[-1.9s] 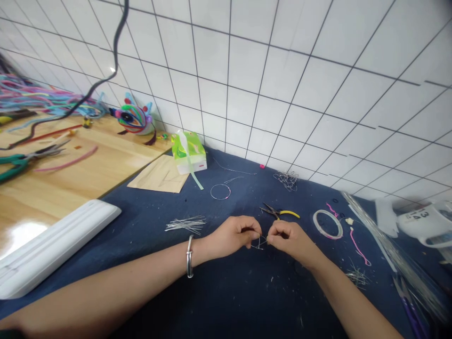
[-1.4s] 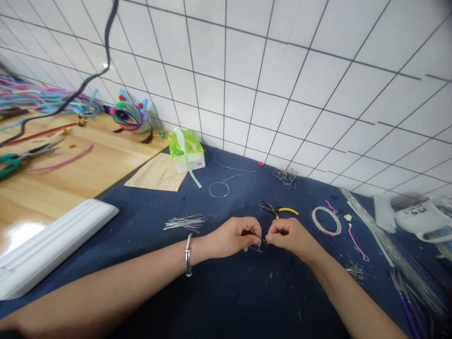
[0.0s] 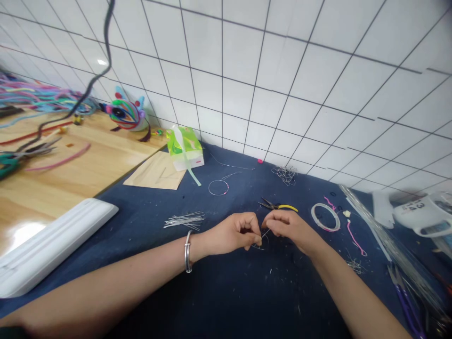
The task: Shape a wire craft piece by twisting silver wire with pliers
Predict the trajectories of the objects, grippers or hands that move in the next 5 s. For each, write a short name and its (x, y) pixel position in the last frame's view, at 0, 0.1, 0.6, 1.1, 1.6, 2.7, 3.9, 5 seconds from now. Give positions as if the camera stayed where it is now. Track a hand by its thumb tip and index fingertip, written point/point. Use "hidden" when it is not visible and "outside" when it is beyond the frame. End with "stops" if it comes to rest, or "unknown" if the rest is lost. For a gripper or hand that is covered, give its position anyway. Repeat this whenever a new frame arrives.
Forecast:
yellow-handled pliers: (276, 207) (276, 207) (276, 209) (266, 222) (268, 223) (267, 222) (269, 226) (270, 234)
silver wire craft piece: (261, 240) (260, 230) (248, 202) (249, 202) (250, 203) (250, 208) (255, 223) (255, 227)
left hand: (262, 239)/(259, 237) (260, 230)/(257, 229) (246, 201)/(244, 203) (247, 204)/(246, 200) (247, 204)/(250, 194) (249, 208)/(252, 200) (255, 218)/(254, 218) (252, 221)/(252, 219)
right hand: (268, 222)/(265, 228) (273, 217)/(269, 212) (280, 213)/(281, 210) (269, 227)/(269, 216) (271, 227)/(271, 218) (271, 228)/(271, 217) (263, 231)/(262, 221) (267, 233)/(263, 226)

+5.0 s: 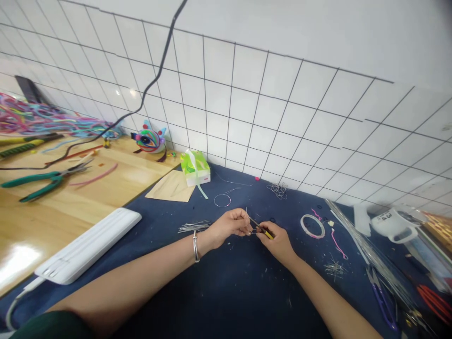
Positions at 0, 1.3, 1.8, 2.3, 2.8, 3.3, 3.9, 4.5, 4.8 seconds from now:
left hand: (250, 222)/(250, 222) (251, 219)/(249, 221) (251, 220)/(250, 222) (250, 219)/(248, 223) (252, 223)/(249, 224) (250, 222)/(248, 223) (246, 214)/(243, 215) stops
right hand: (262, 234)/(258, 229) (263, 231)/(260, 227) (269, 230)/(263, 224) (268, 229)/(263, 223) (270, 229)/(265, 222) (268, 227)/(265, 222) (264, 228)/(263, 225) (258, 231)/(257, 228) (257, 231)/(256, 230)

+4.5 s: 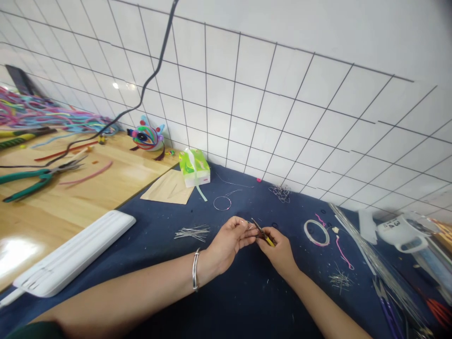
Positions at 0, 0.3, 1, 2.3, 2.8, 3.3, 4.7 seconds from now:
silver wire craft piece: (254, 232) (255, 232) (264, 251) (252, 251) (251, 255) (252, 239) (258, 232)
left hand: (247, 222)/(246, 226) (246, 220)/(246, 225) (267, 246)/(265, 247) (253, 244)/(255, 246) (252, 242)/(251, 245) (242, 223)/(242, 218) (247, 240)/(251, 239)
right hand: (260, 239)/(259, 236) (260, 240)/(258, 239) (265, 251)/(262, 240) (258, 247)/(254, 246) (259, 252)/(258, 257) (264, 249)/(263, 255) (272, 250)/(272, 255)

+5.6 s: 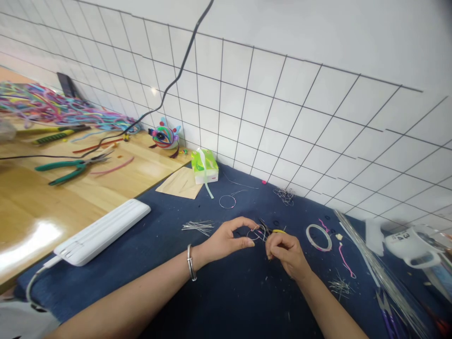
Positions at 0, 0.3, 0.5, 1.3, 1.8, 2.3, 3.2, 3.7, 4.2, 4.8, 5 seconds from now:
silver wire craft piece: (258, 234) (259, 235) (258, 236) (256, 233) (255, 232) (257, 231) (254, 238) (250, 244) (252, 255) (252, 253) (252, 250)
left hand: (255, 243)/(258, 228) (255, 240)/(257, 232) (254, 239)/(252, 236) (250, 231)/(251, 224) (253, 238)/(251, 228) (248, 231)/(252, 228) (249, 229)/(250, 225) (251, 231)/(252, 235) (255, 242)/(256, 245) stops
right hand: (272, 249)/(273, 255) (271, 247)/(272, 253) (271, 244)/(270, 249) (268, 241)/(266, 247) (268, 241)/(266, 246) (265, 245)/(263, 248) (265, 245)/(264, 250) (263, 243)/(261, 247) (261, 241)/(257, 242) (261, 239)/(255, 238) (263, 238)/(259, 237)

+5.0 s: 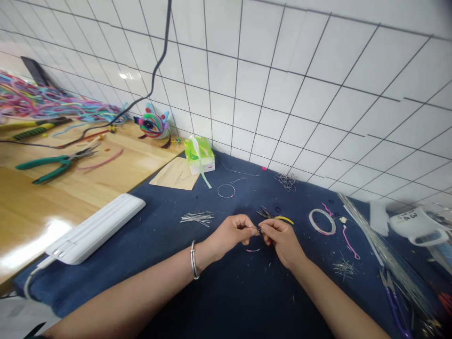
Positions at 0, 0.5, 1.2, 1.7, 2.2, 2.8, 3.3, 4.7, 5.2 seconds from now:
yellow-handled pliers: (275, 218) (275, 218) (275, 218) (275, 218) (275, 218) (275, 218) (275, 218) (273, 233) (272, 230)
silver wire craft piece: (254, 240) (252, 240) (250, 237) (248, 235) (250, 238) (250, 243) (249, 244) (246, 233) (246, 238)
left hand: (257, 230)/(255, 233) (256, 228)/(254, 231) (252, 224)/(252, 224) (253, 226)/(252, 225) (254, 226)/(253, 227) (255, 232)/(257, 231) (255, 231)/(256, 234) (249, 222)/(250, 224) (251, 226)/(252, 229)
right hand: (265, 227)/(261, 226) (264, 224)/(260, 225) (259, 219)/(256, 221) (263, 215)/(263, 219) (263, 216)/(263, 221) (262, 217)/(262, 223) (260, 219)/(261, 224) (273, 237)/(274, 229) (271, 230)/(268, 220)

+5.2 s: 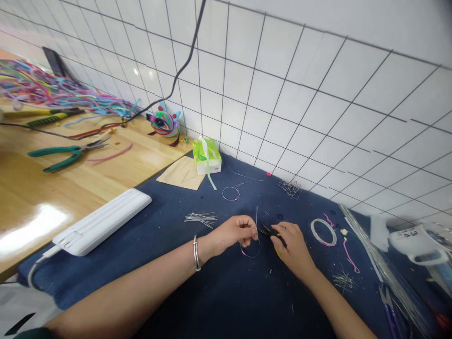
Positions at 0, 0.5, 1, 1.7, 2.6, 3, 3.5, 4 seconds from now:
yellow-handled pliers: (277, 236) (277, 245) (277, 245) (276, 243) (276, 250) stops
right hand: (275, 236)/(272, 227) (259, 220)/(258, 225) (261, 222)/(260, 228) (276, 256)/(276, 233) (273, 257)/(278, 244) (273, 257)/(277, 245) (275, 257)/(278, 246) (274, 257)/(277, 251)

